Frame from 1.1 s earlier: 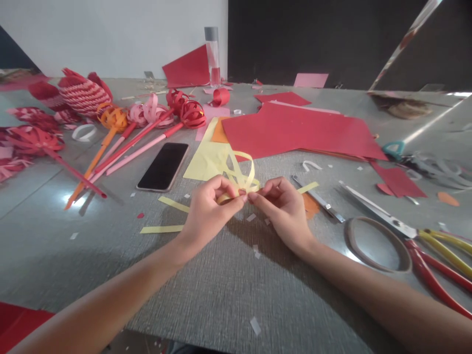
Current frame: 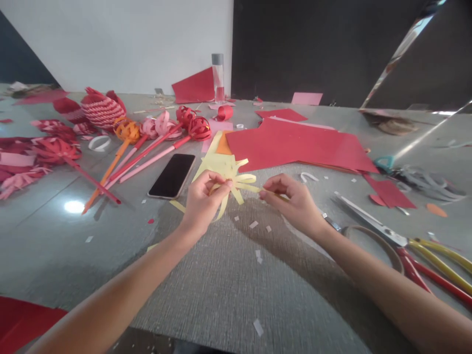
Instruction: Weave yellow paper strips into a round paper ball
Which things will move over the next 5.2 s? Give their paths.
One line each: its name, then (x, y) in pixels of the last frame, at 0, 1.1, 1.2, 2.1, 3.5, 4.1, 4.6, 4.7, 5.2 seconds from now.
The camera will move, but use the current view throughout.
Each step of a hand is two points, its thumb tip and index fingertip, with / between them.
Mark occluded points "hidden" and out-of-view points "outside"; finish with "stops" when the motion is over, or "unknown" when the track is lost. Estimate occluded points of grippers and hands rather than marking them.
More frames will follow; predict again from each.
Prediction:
woven yellow paper strips: (233, 183) hidden hidden hidden (273, 245) stops
roll of thin white tape: (371, 252) (371, 252) (371, 252) (372, 250) (316, 239) (307, 215) (317, 214) (318, 210) (425, 191)
right hand: (260, 194)/(265, 191) (372, 82)/outside (405, 29)/outside (377, 243)/(365, 234) (287, 245)/(284, 223) (289, 233)/(276, 215) (293, 223)/(291, 225) (291, 224)/(292, 227) (387, 198)/(366, 193)

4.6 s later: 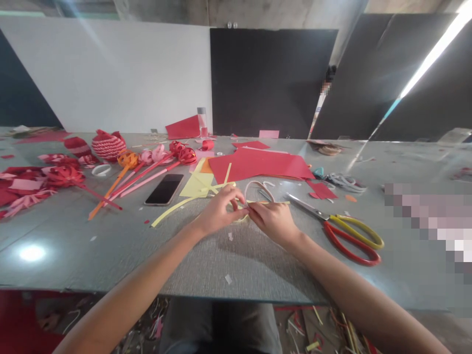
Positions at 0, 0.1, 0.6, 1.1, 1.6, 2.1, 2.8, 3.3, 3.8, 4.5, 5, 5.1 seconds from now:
roll of thin white tape: (260, 198) (261, 196) (311, 178) (313, 210) stops
small orange paper disc: (263, 209) (263, 209) (263, 209) (263, 209) (266, 209) (258, 204) (241, 211) (244, 219) (242, 217) (246, 217) stops
small piece of white tape: hidden hidden (231, 181) (259, 201) (260, 209) (264, 195) (256, 205) (250, 208) (250, 212) (252, 209) stops
left hand: (247, 212)/(243, 203) (247, 210)/(245, 209) (228, 182)/(237, 185) (238, 199)/(255, 202) (238, 199)/(242, 196) (245, 200)/(247, 212) (242, 202)/(248, 205) (244, 214)/(248, 214) (242, 212)/(245, 210) (245, 213)/(251, 211) stops
right hand: (250, 208)/(253, 214) (249, 209)/(253, 215) (297, 185)/(293, 186) (260, 204)/(259, 205) (263, 215)/(263, 209) (262, 201)/(265, 197) (253, 206)/(256, 204) (251, 211)/(253, 207) (252, 212)/(253, 207) (250, 214)/(257, 202) stops

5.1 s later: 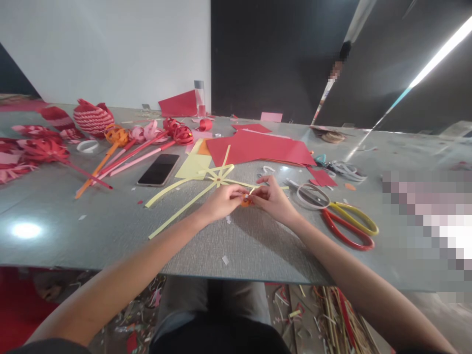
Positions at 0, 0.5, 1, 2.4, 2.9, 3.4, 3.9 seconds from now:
left hand: (243, 199)/(251, 195) (247, 201)/(251, 194) (244, 204)/(249, 193) (245, 198)/(245, 203) stops
right hand: (249, 197)/(258, 185) (252, 200)/(255, 188) (253, 205)/(249, 191) (254, 198)/(257, 180) (254, 199)/(255, 182) (254, 199)/(256, 186) (254, 201)/(252, 190)

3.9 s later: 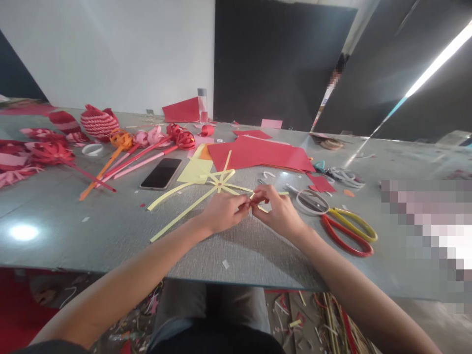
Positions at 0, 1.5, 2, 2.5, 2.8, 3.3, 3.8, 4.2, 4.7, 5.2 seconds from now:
small orange paper disc: (251, 203) (251, 203) (250, 204) (248, 205) (247, 200) (245, 202) (242, 203) (244, 201) (242, 208) (246, 194)
small piece of white tape: (252, 196) (252, 195) (253, 196) (252, 196) hidden hidden hidden hidden hidden (243, 200)
left hand: (248, 206)/(246, 211) (248, 206)/(247, 212) (247, 203)/(247, 206) (248, 201)/(248, 207) (246, 197)/(247, 202) (244, 196)/(244, 201) (246, 194)/(247, 200) (242, 185)/(245, 197) (243, 198)/(246, 205) (246, 193)/(245, 194)
right hand: (255, 206)/(253, 195) (255, 204)/(255, 195) (256, 202)/(260, 195) (252, 202)/(257, 194) (256, 198)/(262, 190) (257, 199)/(254, 198) (256, 200)/(251, 205) (257, 201)/(249, 205) (253, 206)/(246, 209) (258, 196)/(256, 188)

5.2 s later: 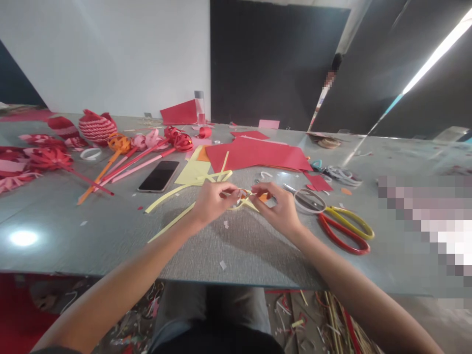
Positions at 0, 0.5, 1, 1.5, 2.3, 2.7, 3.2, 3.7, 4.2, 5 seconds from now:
small orange paper disc: (243, 195) (246, 197) (244, 200) (244, 200) (243, 199) (245, 199) (247, 200) (245, 204) (245, 200) (246, 205)
small piece of white tape: (240, 201) (238, 200) hidden hidden hidden hidden (250, 195) (251, 195) hidden hidden
left hand: (242, 193)/(242, 195) (243, 198)/(244, 198) (240, 197)/(240, 199) (242, 199)/(243, 201) (241, 198)/(240, 200) (239, 197)/(241, 198) (242, 198)/(246, 198) (243, 201)/(247, 203) (244, 194)/(249, 197) (249, 202)/(247, 206)
right hand: (254, 196)/(253, 189) (254, 200)/(247, 196) (239, 220)/(252, 197) (243, 205)/(249, 199) (243, 203)/(251, 201) (246, 202)/(250, 199) (250, 201)/(253, 194) (251, 201)/(253, 193) (257, 198)/(253, 194) (254, 200)/(251, 195)

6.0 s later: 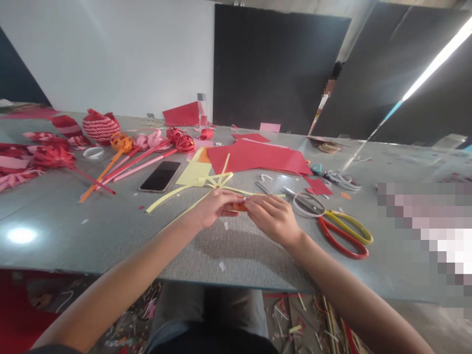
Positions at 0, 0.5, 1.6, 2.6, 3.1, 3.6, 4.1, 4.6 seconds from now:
small orange paper disc: (238, 207) (239, 207) (245, 204) (242, 197) (242, 198) (239, 200) (229, 190) (235, 186)
left hand: (243, 199)/(244, 200) (243, 199)/(243, 202) (245, 202)/(248, 202) (240, 192)/(241, 195) (240, 193)/(242, 197) (240, 192)/(244, 196) (228, 183)/(231, 183) (238, 185)/(240, 186)
right hand: (251, 210)/(241, 210) (251, 207)/(243, 208) (245, 204)/(250, 200) (254, 198)/(251, 198) (249, 203)/(244, 205) (249, 204)/(239, 201) (241, 215)/(234, 190) (257, 194)/(269, 200)

